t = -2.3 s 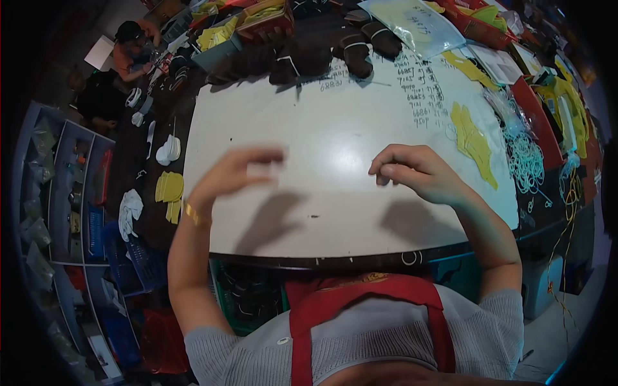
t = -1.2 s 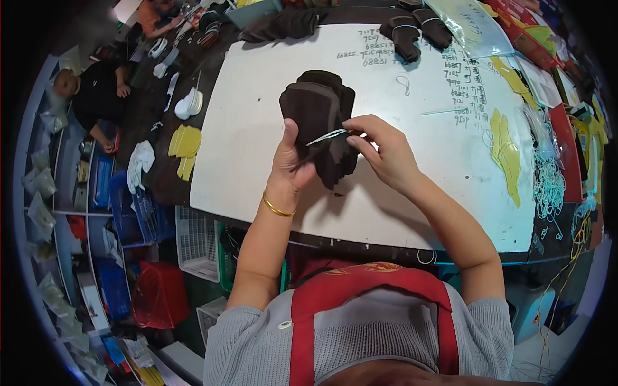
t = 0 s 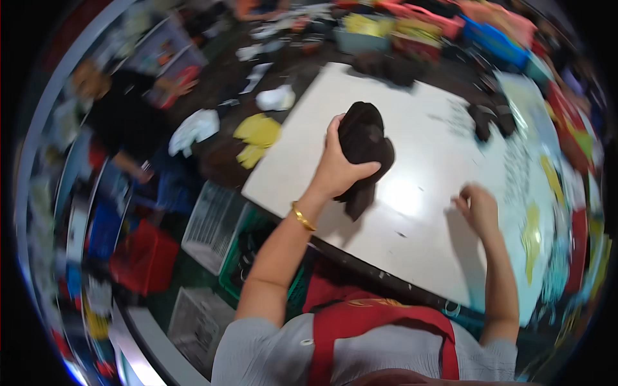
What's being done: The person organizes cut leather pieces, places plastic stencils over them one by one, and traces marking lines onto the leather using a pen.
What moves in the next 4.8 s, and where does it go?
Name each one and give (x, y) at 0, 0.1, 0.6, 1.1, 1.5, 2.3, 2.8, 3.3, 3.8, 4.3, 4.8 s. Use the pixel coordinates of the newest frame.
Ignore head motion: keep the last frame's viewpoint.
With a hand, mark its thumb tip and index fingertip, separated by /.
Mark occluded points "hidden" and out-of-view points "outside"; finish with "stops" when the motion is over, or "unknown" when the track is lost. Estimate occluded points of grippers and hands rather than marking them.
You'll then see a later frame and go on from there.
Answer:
stack of brown leather pieces: (365, 150) (383, 163) (383, 177) (379, 177) (379, 176) (379, 175) (378, 178) (390, 212) (442, 208) (420, 213) (434, 205)
smaller stack of brown leather pieces: hidden hidden hidden hidden hidden hidden hidden (417, 161) (434, 139) stops
pale rubber bands: (457, 198) (463, 198) (485, 196) stops
left hand: (374, 165)/(339, 114) (386, 182)/(369, 121) (373, 180)/(372, 128) (367, 172)/(374, 133) (368, 173)/(374, 132) (363, 178)/(373, 132) (363, 181)/(376, 134) (400, 181)/(405, 134) (442, 178)/(440, 156) (422, 216)/(429, 205) (429, 212)/(426, 192)
right hand: (457, 201)/(462, 199) (463, 187)/(469, 177) (393, 199)/(405, 155) (397, 197)/(395, 163) (398, 198)/(393, 160) (400, 204)/(387, 165) (397, 191)/(384, 165) (409, 227)/(406, 210) (456, 222)/(451, 206) (416, 240)/(436, 203) (428, 224)/(452, 187)

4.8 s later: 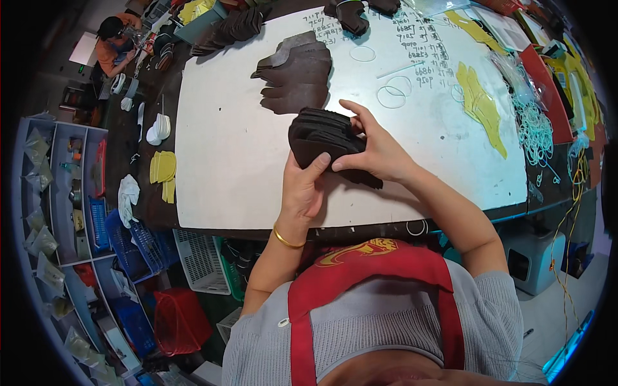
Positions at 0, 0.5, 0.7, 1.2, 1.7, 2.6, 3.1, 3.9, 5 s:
stack of brown leather pieces: (326, 142) (331, 142) (331, 144) (331, 144) (344, 151) (309, 77) stops
yellow slotted plastic stencil: (483, 111) (483, 111) (483, 111) (483, 111) (483, 111) (483, 111) (526, 112) (513, 104) (498, 85)
yellow plastic stencil with white label: hidden hidden hidden hidden hidden (486, 99) (486, 99) (489, 100) (462, 72)
yellow plastic stencil: hidden hidden hidden hidden hidden hidden hidden (483, 127) (425, 48)
left hand: (328, 151)/(317, 130) (329, 151)/(322, 133) (330, 154)/(320, 135) (331, 157)/(321, 137) (333, 175)/(326, 115) (384, 117)/(399, 86) (466, 123)/(480, 93) (459, 119)/(479, 114) (430, 65)/(429, 60)
right hand: (335, 163)/(344, 106) (338, 161)/(339, 123) (337, 163)/(339, 126) (337, 161)/(341, 127) (353, 161)/(341, 116) (536, 197)/(518, 181) (534, 138)/(534, 128) (525, 125)/(520, 116) (511, 104)/(504, 97)

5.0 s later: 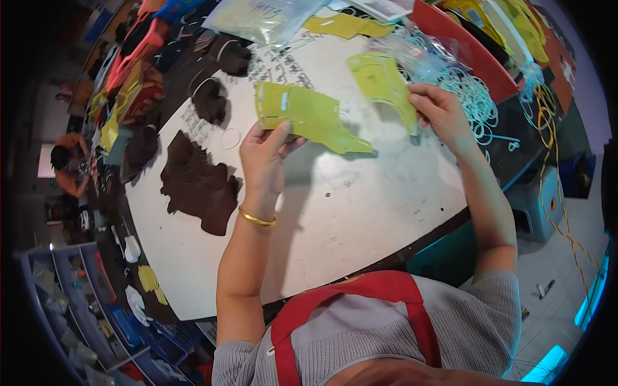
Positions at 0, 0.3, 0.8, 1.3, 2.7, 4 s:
yellow slotted plastic stencil: (383, 84) (378, 83) (356, 97) stops
yellow plastic stencil with white label: (314, 116) (314, 117) (325, 134) (332, 151) (335, 169) (293, 195)
yellow plastic stencil: (272, 106) (272, 108) (279, 130) (285, 187) (282, 190) (346, 179)
left hand: (284, 122)/(285, 114) (283, 122)/(283, 116) (292, 140)/(291, 134) (273, 198)/(279, 185) (277, 205)/(286, 187) (275, 234)/(280, 219)
right hand: (411, 96)/(402, 90) (406, 95)/(398, 90) (369, 124)/(365, 109) (337, 156)/(334, 146) (346, 175)/(336, 178) (294, 115)/(283, 112)

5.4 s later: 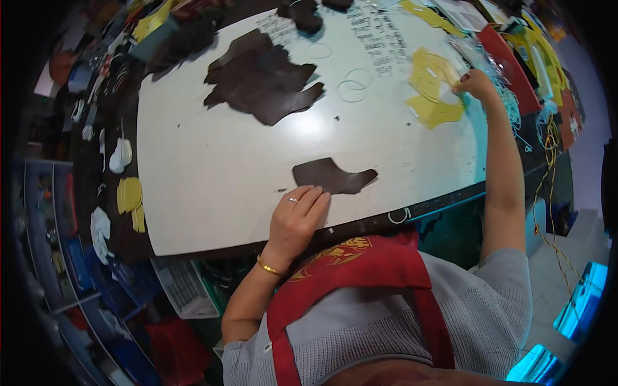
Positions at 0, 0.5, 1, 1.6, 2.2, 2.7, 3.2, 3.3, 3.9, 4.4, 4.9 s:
thin silver marking pen: hidden hidden (373, 143) (355, 157) (351, 166) (360, 155) (367, 165) (365, 166) (311, 179) (326, 157) (340, 174)
yellow slotted plastic stencil: (442, 73) (452, 75) (338, 176) (320, 181) (321, 182) (322, 181) (324, 180) (324, 180) (308, 176) (319, 180) (324, 178)
brown leather piece: (331, 177) (332, 181) (312, 182) (312, 182) (322, 184) hidden hidden hidden hidden hidden hidden
left hand: (317, 207)/(325, 193) (316, 212)/(323, 200) (316, 219)/(316, 213) (299, 195)/(297, 179) (316, 209)/(319, 198) (316, 207)/(322, 193) (318, 208)/(334, 187) (326, 210)/(338, 187) (365, 224)/(351, 196) stops
right hand: (454, 92)/(464, 82) (468, 89)/(478, 85) (370, 156)/(366, 155) (353, 175)/(347, 165) (352, 181)/(354, 176) (361, 172)/(363, 166) (370, 175)/(373, 170) (369, 175)/(375, 170) (307, 194)/(314, 188) (316, 167)/(320, 168) (340, 178)/(347, 172)

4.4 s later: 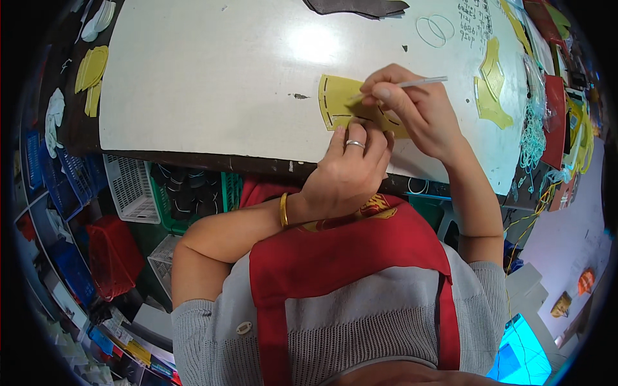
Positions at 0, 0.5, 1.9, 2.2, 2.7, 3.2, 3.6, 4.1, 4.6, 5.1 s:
thin silver marking pen: (410, 84) (411, 115) (391, 100) (492, 86) (408, 93) (389, 93) (416, 98) (372, 87) (394, 89) (427, 84)
yellow slotted plastic stencil: (348, 103) (354, 104) (360, 92) (468, 53) (363, 98) (355, 97) (358, 98) (330, 92) (339, 95) (355, 98)
brown leather piece: hidden hidden (362, 86) (441, 71) (449, 70) stops
brown leather piece: hidden hidden hidden outside (330, 89) hidden hidden hidden hidden hidden
left hand: (376, 171)/(380, 136) (376, 173)/(379, 140) (367, 130)/(380, 123) (321, 16)/(336, 2) (336, 139)/(348, 127) (338, 134)/(353, 117) (338, 133)/(379, 116) (368, 157)/(378, 128) (377, 158)/(381, 125) (373, 147)/(386, 122)
right hand: (368, 87)/(365, 91) (387, 115)/(395, 112) (395, 114)/(401, 107) (478, 81)/(474, 78) (400, 103)/(397, 99) (384, 105)/(389, 99) (408, 113)/(415, 106) (351, 94)/(352, 93) (356, 96)/(356, 94) (408, 80)/(400, 80)

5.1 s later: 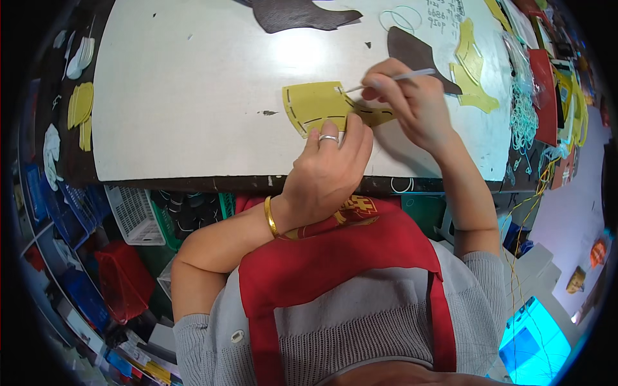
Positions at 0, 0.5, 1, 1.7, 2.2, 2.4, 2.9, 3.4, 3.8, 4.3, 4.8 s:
thin silver marking pen: (391, 79) (421, 113) (393, 102) (383, 98) (401, 84) (397, 94) (315, 86) (353, 111) (378, 68) (428, 80) (460, 76)
yellow slotted plastic stencil: (323, 105) (326, 108) (342, 85) (326, 98) (325, 97) (327, 98) (291, 91) (311, 96) (323, 98) (323, 99) (414, 59)
brown leather piece: hidden hidden (364, 109) (421, 57) (421, 57) (421, 57) (421, 57) (421, 57) (421, 57) (421, 57) hidden
brown leather piece: (299, 16) (299, 16) (299, 16) (286, 92) hidden hidden hidden hidden hidden hidden (418, 76)
left hand: (348, 152)/(358, 124) (344, 145)/(359, 123) (333, 112)/(346, 98) (308, 133)/(315, 120) (306, 134)/(332, 108) (314, 136)/(346, 109) (349, 157)/(353, 122) (352, 156)/(351, 125) (348, 142)/(364, 115) (339, 135)/(362, 113) (314, 25)/outside
right hand: (369, 79)/(364, 80) (393, 109)/(404, 107) (388, 100)/(392, 96) (365, 104)/(365, 99) (387, 99)/(389, 93) (387, 102)/(392, 93) (297, 106)/(310, 102) (322, 115)/(334, 108) (349, 71)/(352, 72) (398, 80)/(405, 86) (436, 86)/(440, 88)

